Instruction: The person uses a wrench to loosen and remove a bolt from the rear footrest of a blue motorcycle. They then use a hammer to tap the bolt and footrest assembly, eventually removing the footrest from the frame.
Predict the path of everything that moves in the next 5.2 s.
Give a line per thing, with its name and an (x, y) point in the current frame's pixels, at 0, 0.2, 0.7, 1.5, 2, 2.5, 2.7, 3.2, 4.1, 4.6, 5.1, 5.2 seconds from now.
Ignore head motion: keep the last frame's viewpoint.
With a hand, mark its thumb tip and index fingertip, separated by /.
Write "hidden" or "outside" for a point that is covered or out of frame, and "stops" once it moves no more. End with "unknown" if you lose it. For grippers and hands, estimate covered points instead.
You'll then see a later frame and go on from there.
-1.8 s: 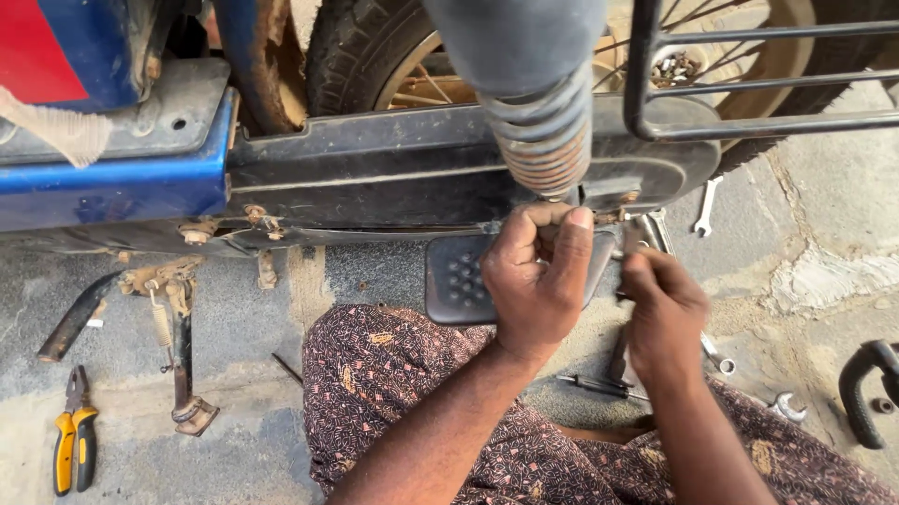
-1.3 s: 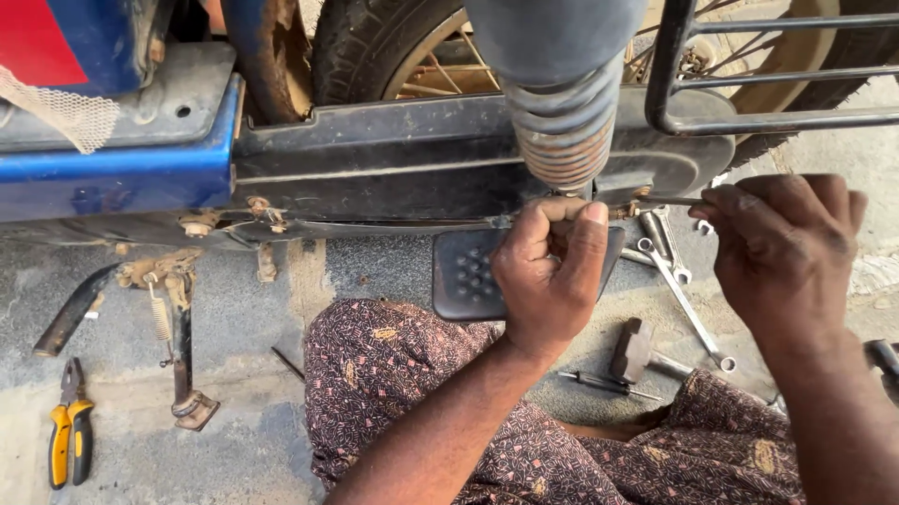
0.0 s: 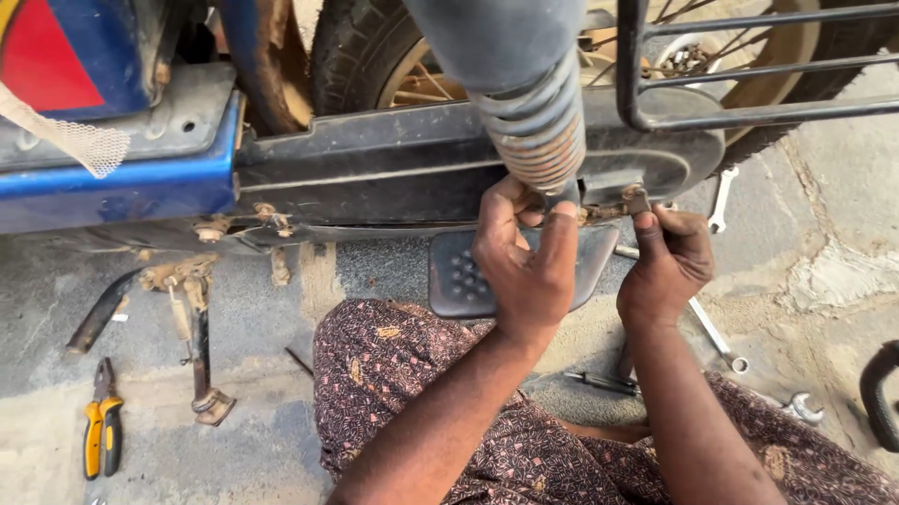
flat dark metal ring wrench: (642, 217) (639, 219) (629, 212) (634, 218) (560, 297) (540, 306) (546, 300) (551, 300) (338, 244) (334, 236) stops
left hand: (566, 207)/(543, 181) (567, 204)/(545, 184) (574, 196)/(540, 176) (560, 188)/(530, 166) (494, 319)/(483, 299) (319, 223)/(333, 229) (310, 220)/(333, 227) (313, 220)/(325, 229) (301, 245)/(302, 230) (299, 244)/(305, 229) (308, 237)/(309, 229) (308, 237)/(308, 229)
right hand: (645, 218)/(659, 221) (644, 221)/(654, 223) (632, 224)/(643, 222) (627, 224)/(621, 230) (576, 297)/(588, 285) (542, 301)/(561, 291) (551, 295)/(573, 286) (554, 293)/(576, 287) (375, 260)/(347, 239) (372, 249)/(341, 226) (368, 262)/(342, 229) (369, 256)/(345, 229)

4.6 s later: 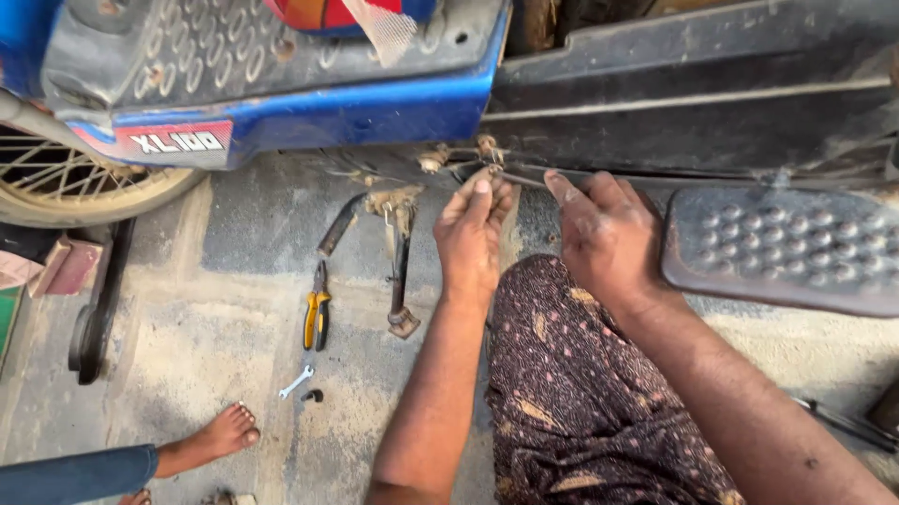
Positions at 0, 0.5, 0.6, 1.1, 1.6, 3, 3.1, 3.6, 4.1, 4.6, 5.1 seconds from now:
flat dark metal ring wrench: (537, 184) (531, 187) (532, 187) (527, 190) (507, 194) (479, 206) (489, 203) (515, 195) (544, 199) (529, 202) (481, 187)
left hand: (484, 188)/(489, 174) (492, 183)/(492, 175) (492, 183)/(491, 175) (529, 194)/(530, 187) (519, 197)/(513, 192) (493, 208)/(502, 202) (498, 197)/(512, 193) (507, 180)/(526, 177) (501, 174)/(528, 175) (505, 170)/(524, 181) (507, 177)/(494, 175)
right hand: (574, 205)/(550, 173) (566, 219)/(548, 177) (567, 213)/(550, 178) (550, 210)/(545, 189) (535, 256)/(573, 219) (633, 335)/(668, 306) (632, 334)/(669, 306) (631, 335)/(673, 305) (633, 338)/(674, 307) (640, 334)/(672, 309) (651, 331)/(665, 323)

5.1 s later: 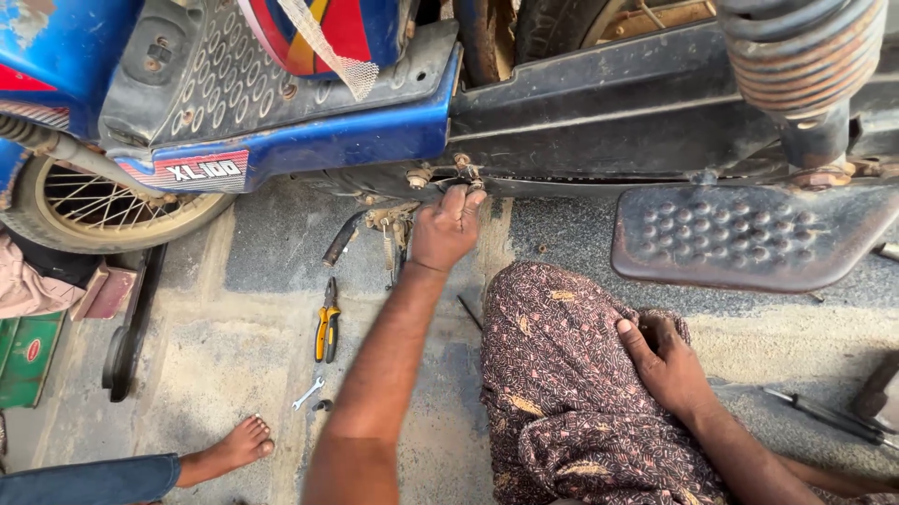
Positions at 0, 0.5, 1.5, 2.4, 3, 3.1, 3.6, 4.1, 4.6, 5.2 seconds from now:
flat dark metal ring wrench: (457, 205) (462, 202) (479, 193) (466, 163) (456, 165) (457, 163) (474, 190) (484, 192) (494, 218) (679, 321)
left hand: (478, 194)/(468, 193) (462, 197)/(454, 201) (454, 203)/(453, 199) (457, 179)/(454, 179) (450, 181)/(450, 181) (451, 180)/(450, 181) (449, 184)/(457, 192) (449, 183)/(451, 191) (451, 184)/(446, 182) (449, 184)/(438, 174)
right hand: (627, 327)/(646, 321) (626, 329)/(638, 332) (525, 210)/(509, 189) (502, 149)/(486, 141) (500, 163)/(465, 147) (500, 166)/(470, 151) (502, 210)/(507, 199) (504, 204)/(523, 212) (502, 241)/(507, 257) (678, 337)/(679, 351)

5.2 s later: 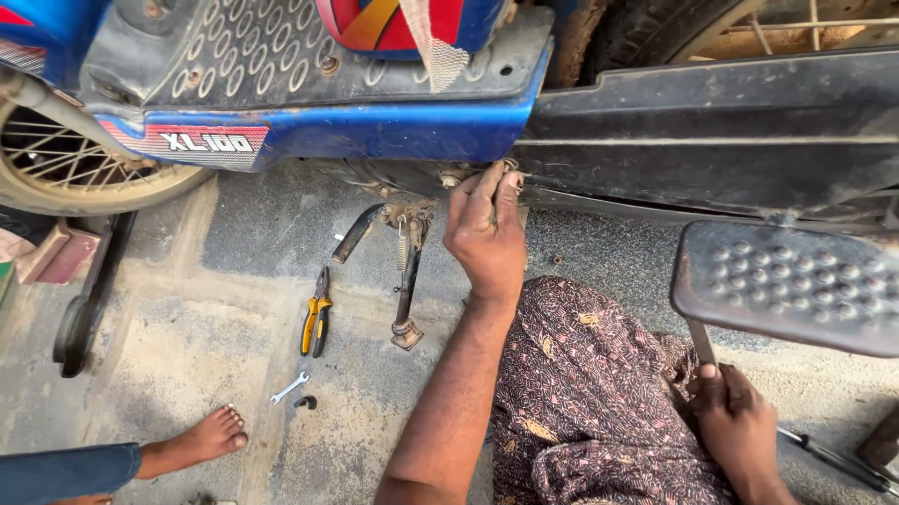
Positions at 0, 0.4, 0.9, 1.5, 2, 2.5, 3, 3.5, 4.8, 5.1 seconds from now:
flat dark metal ring wrench: (704, 351) (686, 345) (678, 343) (677, 340) (679, 340) (637, 353) (605, 347) (584, 185) (514, 200) (489, 187)
left hand: (510, 176)/(500, 163) (516, 173)/(507, 164) (515, 174)/(506, 160) (524, 168)/(509, 166) (512, 168)/(516, 158) (529, 163)/(511, 165) (530, 166)/(516, 165) (529, 181)/(524, 168) (504, 187)/(490, 177) (402, 240)/(417, 222)
right hand: (703, 368)/(697, 380) (692, 366)/(684, 377) (685, 364)/(679, 377) (687, 361)/(678, 381) (685, 364)/(681, 381) (653, 383)/(660, 388) (639, 373)/(646, 365) (636, 210)/(611, 174) (489, 236)/(477, 225) (500, 186)/(466, 189)

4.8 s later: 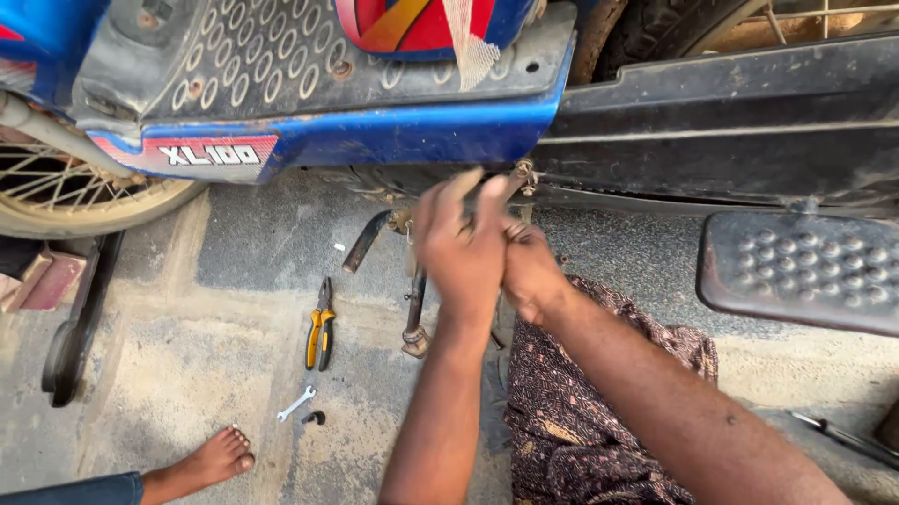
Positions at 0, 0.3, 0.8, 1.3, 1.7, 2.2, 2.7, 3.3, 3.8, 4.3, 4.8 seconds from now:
flat dark metal ring wrench: (503, 201) (477, 189) (517, 207) (546, 216) (550, 220) (536, 223) (538, 234) (534, 229) stops
left hand: (492, 189)/(477, 179) (391, 247)/(405, 228) (513, 188)/(508, 167) (519, 186)/(524, 161) (520, 187)/(536, 164) (544, 207)/(566, 204) (522, 189)/(546, 189) (520, 179)/(546, 174) (515, 190)/(544, 176) (515, 186)/(542, 172) (515, 213)/(555, 202)
right hand: (479, 238)/(467, 227) (488, 188)/(453, 192) (518, 178)/(496, 202) (541, 241)/(548, 268) (571, 248)/(552, 285) (554, 268)/(532, 300) (554, 287)/(565, 311) (543, 279)/(548, 313) (541, 289)/(558, 315) (545, 282)/(552, 308) (553, 274)/(535, 305)

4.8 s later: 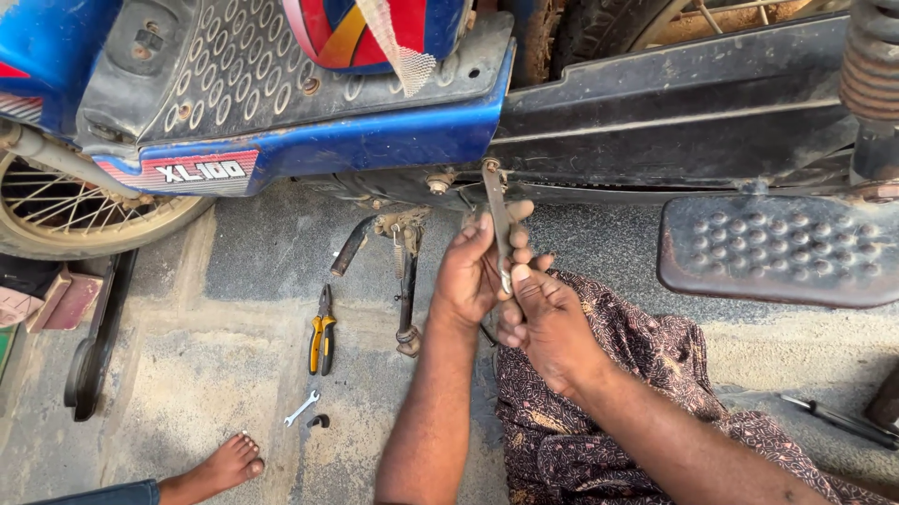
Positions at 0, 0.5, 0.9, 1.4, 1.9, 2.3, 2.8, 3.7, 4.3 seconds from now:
flat dark metal ring wrench: (499, 224) (505, 213) (508, 233) (537, 181) (496, 169) (539, 178) (485, 216) (465, 193) (474, 179)
left hand: (484, 214)/(521, 201) (512, 213)/(515, 210) (494, 187)/(510, 175) (492, 181)/(493, 178) (491, 180)/(488, 183) (490, 180)/(484, 181) (443, 234)/(452, 231) (266, 468)/(257, 461) (506, 177)/(477, 177)
right hand: (523, 268)/(507, 298) (519, 256)/(504, 282) (522, 268)/(513, 284) (600, 214)/(557, 172) (543, 170)/(522, 156) (594, 202)/(564, 166) (468, 256)/(452, 256) (437, 235)/(409, 215) (426, 231)/(408, 212)

